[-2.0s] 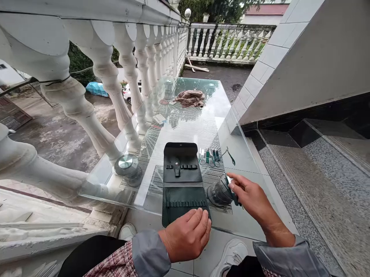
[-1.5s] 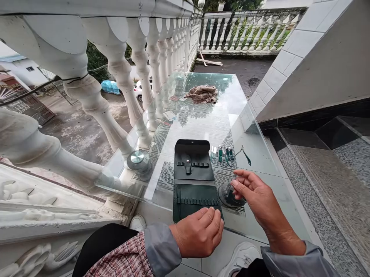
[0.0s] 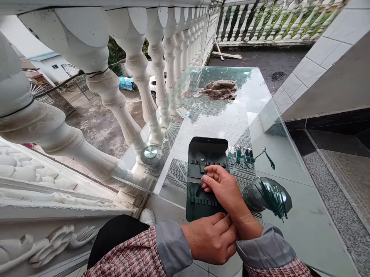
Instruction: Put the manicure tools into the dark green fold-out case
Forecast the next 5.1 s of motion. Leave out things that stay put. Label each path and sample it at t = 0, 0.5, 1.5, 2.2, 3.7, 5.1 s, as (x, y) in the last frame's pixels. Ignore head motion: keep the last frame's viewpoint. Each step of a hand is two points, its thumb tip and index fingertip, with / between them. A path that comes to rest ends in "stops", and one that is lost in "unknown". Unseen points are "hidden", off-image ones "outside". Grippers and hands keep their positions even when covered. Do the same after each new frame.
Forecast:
green-handled nail file: (200, 188) (198, 186) (195, 198) stops
slim green manicure tool: hidden hidden hidden hidden (255, 181) (202, 183)
left hand: (237, 247)/(235, 239) (235, 248)/(233, 240) (235, 246)/(233, 242) (235, 245)/(244, 234) (238, 246)/(246, 234) (236, 250)/(234, 244)
right hand: (203, 175)/(205, 171) (200, 175)/(196, 173) (195, 182)/(193, 187) (237, 174)/(232, 173) (258, 178)/(255, 183) (201, 182)/(199, 170)

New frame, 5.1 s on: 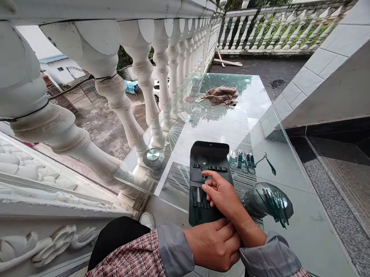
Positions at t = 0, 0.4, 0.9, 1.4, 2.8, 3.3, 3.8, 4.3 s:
slim green manicure tool: (203, 186) (204, 188) (203, 197) stops
slim green manicure tool: hidden hidden hidden hidden hidden (270, 199) (253, 190) (240, 190)
left hand: (237, 255)/(235, 249) (238, 255)/(236, 249) (239, 255)/(235, 249) (240, 252)/(237, 247) (241, 252)/(251, 241) (240, 252)/(249, 241) (241, 254)/(248, 240) (241, 255)/(246, 240)
right hand: (203, 185)/(201, 174) (205, 183)/(202, 174) (206, 184)/(200, 184) (208, 189)/(198, 189) (273, 197)/(274, 204) (274, 195)/(276, 202) (256, 189)/(248, 180) (240, 190)/(237, 189)

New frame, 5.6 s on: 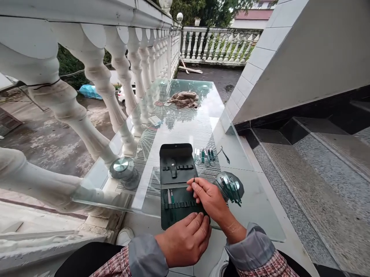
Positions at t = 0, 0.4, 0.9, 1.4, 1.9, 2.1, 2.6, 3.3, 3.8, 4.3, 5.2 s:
slim green manicure tool: (194, 188) (184, 186) (177, 193) (177, 200) stops
slim green manicure tool: hidden hidden hidden hidden hidden hidden hidden (227, 183) (215, 185) (195, 185) (182, 192)
left hand: (208, 243)/(214, 230) (207, 245)/(212, 232) (207, 246)/(207, 238) (207, 246)/(206, 239) (206, 246)/(207, 237) (206, 244)/(208, 235) (206, 244)/(213, 231) (207, 243)/(214, 231) (207, 243)/(213, 230) (208, 246)/(212, 231) (208, 247)/(211, 233)
right hand: (193, 183)/(188, 184) (182, 185)/(181, 173) (177, 185)/(174, 177) (174, 190)/(170, 190) (178, 194)/(171, 192) (178, 195)/(170, 193) (229, 175)/(227, 177) (232, 187)/(233, 193) (215, 181)/(217, 184) (191, 186)/(190, 173) (180, 185)/(177, 176)

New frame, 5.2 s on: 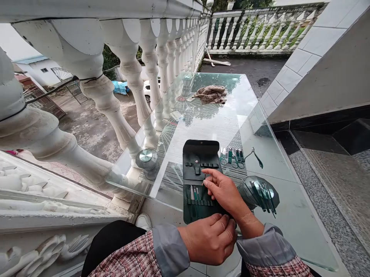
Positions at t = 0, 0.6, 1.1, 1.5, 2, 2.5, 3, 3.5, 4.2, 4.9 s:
dark green fold-out case: (203, 182) (203, 183) (203, 183) (203, 182) (205, 181) (211, 180) (212, 181) (213, 180) (217, 182) (216, 184)
slim green manicure tool: (205, 189) (203, 186) (201, 190) (202, 194) (202, 197) (207, 195) (218, 195) stops
slim green flat-tipped manicure tool: hidden hidden hidden hidden hidden hidden hidden hidden (256, 187) (240, 185)
left hand: (234, 249)/(237, 235) (232, 248)/(234, 236) (232, 249)/(233, 236) (231, 249)/(234, 236) (231, 248)/(235, 236) (233, 251)/(239, 237) (233, 249)/(241, 234) (238, 243)/(248, 230) (251, 248)/(257, 233) (248, 256)/(253, 240)
right hand: (205, 181)/(201, 172) (203, 176)/(200, 172) (201, 182)/(197, 178) (201, 185)/(197, 182) (203, 187)/(198, 186) (212, 184)/(204, 183) (264, 173)/(263, 167) (265, 187)/(264, 191) (265, 188)/(260, 192) (238, 182)/(235, 175)

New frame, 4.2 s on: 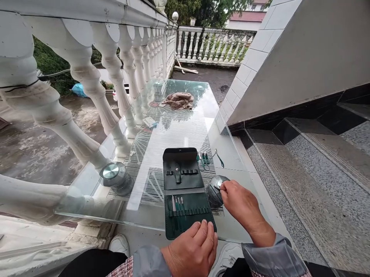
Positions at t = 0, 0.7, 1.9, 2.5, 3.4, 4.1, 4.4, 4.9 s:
slim green flat-tipped manicure tool: (220, 189) (204, 192) (251, 174) (199, 191) (188, 200) (186, 208) stops
thin dark manicure pick: hidden hidden (225, 207) (225, 207) (225, 207) (225, 207) (225, 207) (221, 199)
left hand: (215, 255)/(220, 238) (213, 265)/(217, 246) (211, 266)/(216, 246) stops
right hand: (226, 189)/(223, 193) (201, 190)/(200, 181) (258, 170)/(264, 166) (201, 182)/(203, 176) (188, 191)/(184, 190) (188, 198)/(182, 201) (218, 181)/(216, 178) (222, 193)/(224, 197)

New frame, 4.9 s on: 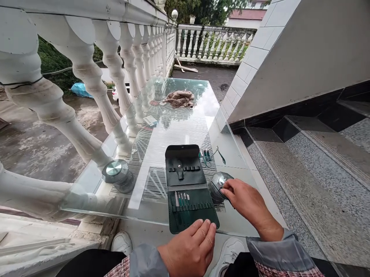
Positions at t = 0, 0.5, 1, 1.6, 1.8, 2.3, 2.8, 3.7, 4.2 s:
thin dark manicure pick: (223, 194) (219, 188) (218, 190) (205, 195) (199, 194) (197, 196) (197, 198) stops
right hand: (224, 188)/(225, 192) (228, 187)/(227, 192) (227, 189)/(222, 190) (204, 185)/(205, 188) (200, 185)/(201, 186) (197, 185)/(198, 186) (197, 190)/(199, 195) (203, 188)/(195, 192) (212, 184)/(204, 182)

